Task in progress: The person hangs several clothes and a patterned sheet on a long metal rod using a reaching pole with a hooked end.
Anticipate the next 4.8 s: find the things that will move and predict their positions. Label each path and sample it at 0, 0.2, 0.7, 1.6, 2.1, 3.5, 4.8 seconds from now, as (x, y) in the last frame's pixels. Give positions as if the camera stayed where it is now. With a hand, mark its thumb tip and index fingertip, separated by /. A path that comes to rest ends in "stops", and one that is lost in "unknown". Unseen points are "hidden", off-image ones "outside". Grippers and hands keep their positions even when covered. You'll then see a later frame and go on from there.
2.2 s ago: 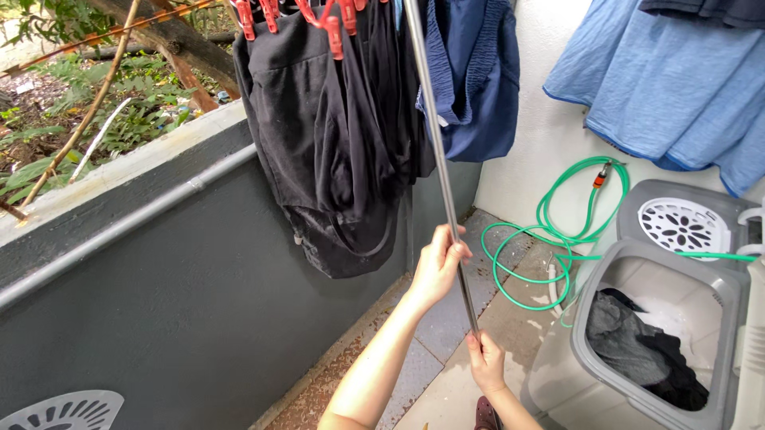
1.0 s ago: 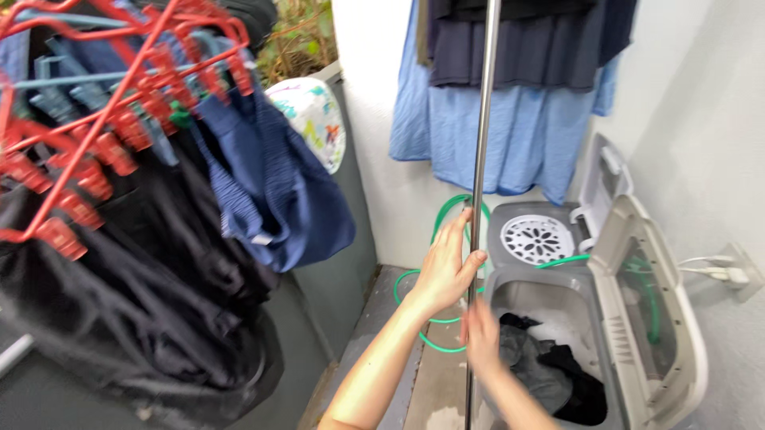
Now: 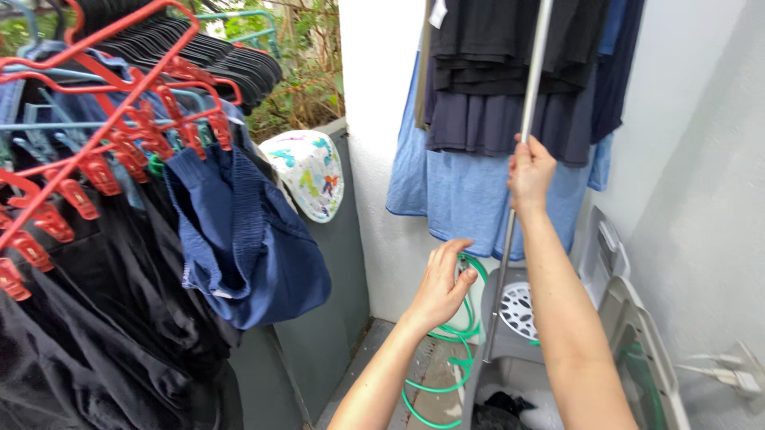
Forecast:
metal reaching pole with red hook: (527, 125) (537, 130) (591, 167) (363, 330) (285, 345) (284, 342) (546, 145)
light blue denim shorts on hanger: hidden hidden hidden (335, 226) (215, 268) (130, 240) (152, 200)
left hand: (474, 270)/(466, 241) (461, 266)/(455, 242) (465, 279)/(466, 263) (350, 409)/(363, 413) outside (284, 427)/outside (486, 263)/(474, 234)
right hand: (518, 144)/(512, 137) (529, 154)/(521, 149) (581, 182)/(574, 170) outside outside outside (546, 163)/(536, 154)

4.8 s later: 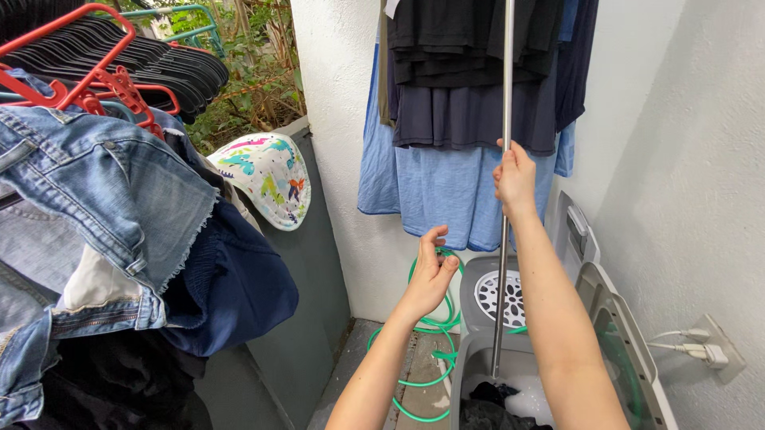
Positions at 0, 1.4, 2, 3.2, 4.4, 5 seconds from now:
metal reaching pole with red hook: (507, 131) (496, 126) (516, 106) (391, 318) (249, 379) (213, 404)
bunch of black garments on hangers: (472, 42) (471, 57) (478, 38) (366, 289) outside (169, 368)
left hand: (457, 256)/(443, 227) (432, 260)/(419, 234) (407, 262)/(396, 241) (384, 385)/(390, 372) outside outside
right hand: (509, 150)/(498, 141) (495, 132)/(485, 129) (517, 112)/(503, 112) outside outside outside

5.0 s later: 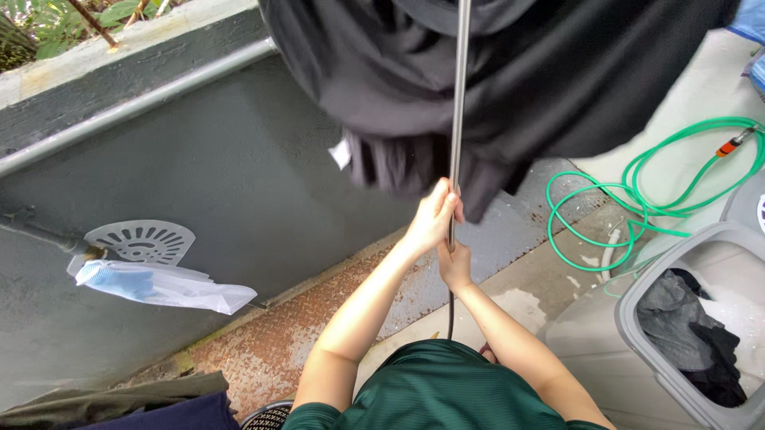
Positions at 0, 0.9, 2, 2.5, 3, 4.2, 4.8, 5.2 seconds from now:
metal reaching pole with red hook: (457, 143) (472, 124) (230, 275) outside outside (599, 184) outside outside
bunch of black garments on hangers: (478, 78) (466, 54) (444, 22) stops
left hand: (456, 193)/(458, 199) (468, 148)/(469, 158) (273, 298)/(286, 311) outside outside (625, 274)/(633, 255) outside outside
right hand: (440, 239)/(441, 252) (451, 209)/(451, 228) (322, 342)/(317, 330) outside/(62, 423) unknown

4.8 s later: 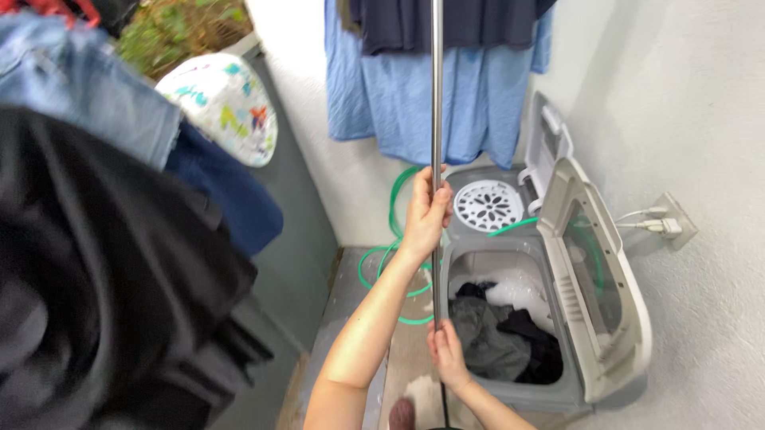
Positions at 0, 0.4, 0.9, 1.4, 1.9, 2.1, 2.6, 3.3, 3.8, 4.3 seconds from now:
metal reaching pole with red hook: (436, 167) (467, 89) (473, 65) (472, 61) (482, 60) (487, 64) (477, 35) (496, 35) (491, 61) (457, 170)
bunch of blue and navy T-shirts on hangers: (448, 24) (448, 24) (448, 24) (448, 24) (448, 24) (443, 18) outside outside outside (469, 81)
left hand: (446, 193)/(439, 175) (436, 167)/(437, 146) (418, 149)/(419, 135) (422, 147)/(425, 135) (421, 150)/(424, 138) (420, 152)/(423, 141) (412, 156)/(415, 148) (402, 161)/(407, 156) (467, 159)/(472, 133) (498, 190)/(482, 145)
right hand: (438, 332)/(429, 330) (454, 180)/(465, 157) (466, 123)/(471, 105) (467, 120)/(469, 103) (477, 115)/(479, 97) (484, 115)/(486, 99) (474, 97)/(467, 92) (481, 95)/(476, 89) (469, 198)/(468, 184) (482, 335)/(470, 326)

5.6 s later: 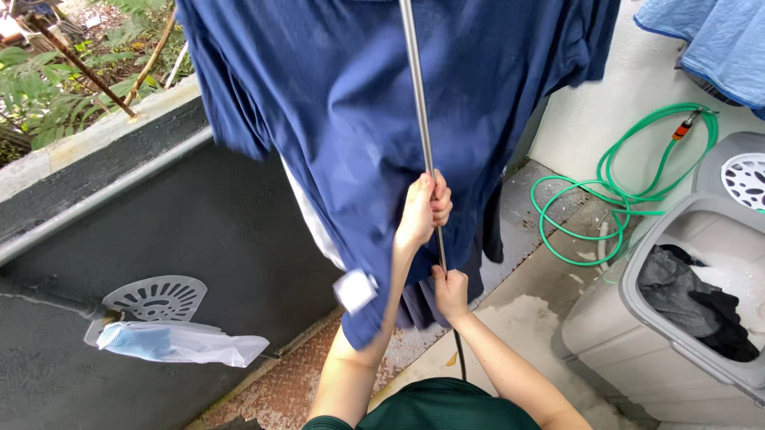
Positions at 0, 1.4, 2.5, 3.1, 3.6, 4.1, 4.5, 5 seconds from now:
metal reaching pole with red hook: (427, 149) (571, 160) outside outside outside outside outside outside
bunch of blue and navy T-shirts on hangers: (388, 125) (347, 69) stops
bunch of navy, olive and pink trousers with light blue dress: (711, 42) (711, 42) (711, 42) (711, 42) (711, 42) (711, 42) outside outside
left hand: (423, 172)/(435, 196) (559, 203)/(558, 220) outside outside outside outside outside (747, 14)/(754, 14)
right hand: (434, 265)/(437, 282) (474, 321)/(474, 326) outside outside outside outside outside outside

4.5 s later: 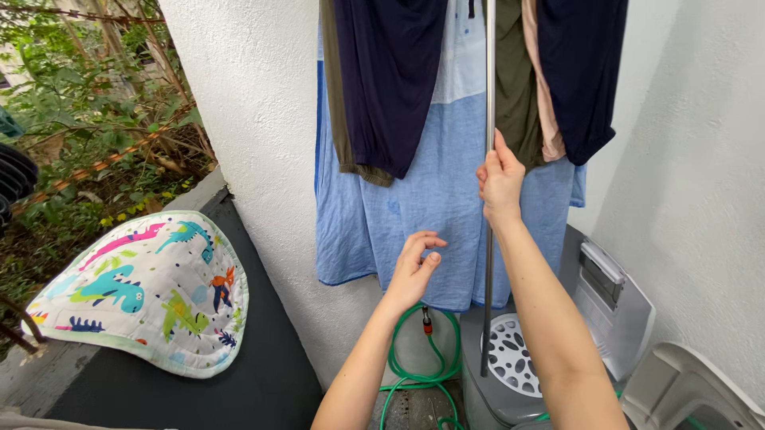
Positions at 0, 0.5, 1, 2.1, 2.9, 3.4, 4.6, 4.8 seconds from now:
metal reaching pole with red hook: (490, 125) (531, 136) (562, 180) outside hidden hidden hidden hidden
bunch of navy, olive and pink trousers with light blue dress: (460, 107) (471, 112) (492, 149) (560, 197) outside hidden hidden hidden
left hand: (440, 253)/(444, 244) (420, 254)/(424, 246) (403, 249)/(342, 225) (437, 359)/(391, 320) outside unknown
right hand: (489, 150)/(491, 126) (525, 163)/(532, 138) (557, 221)/(562, 190) (753, 425)/(731, 347) unknown

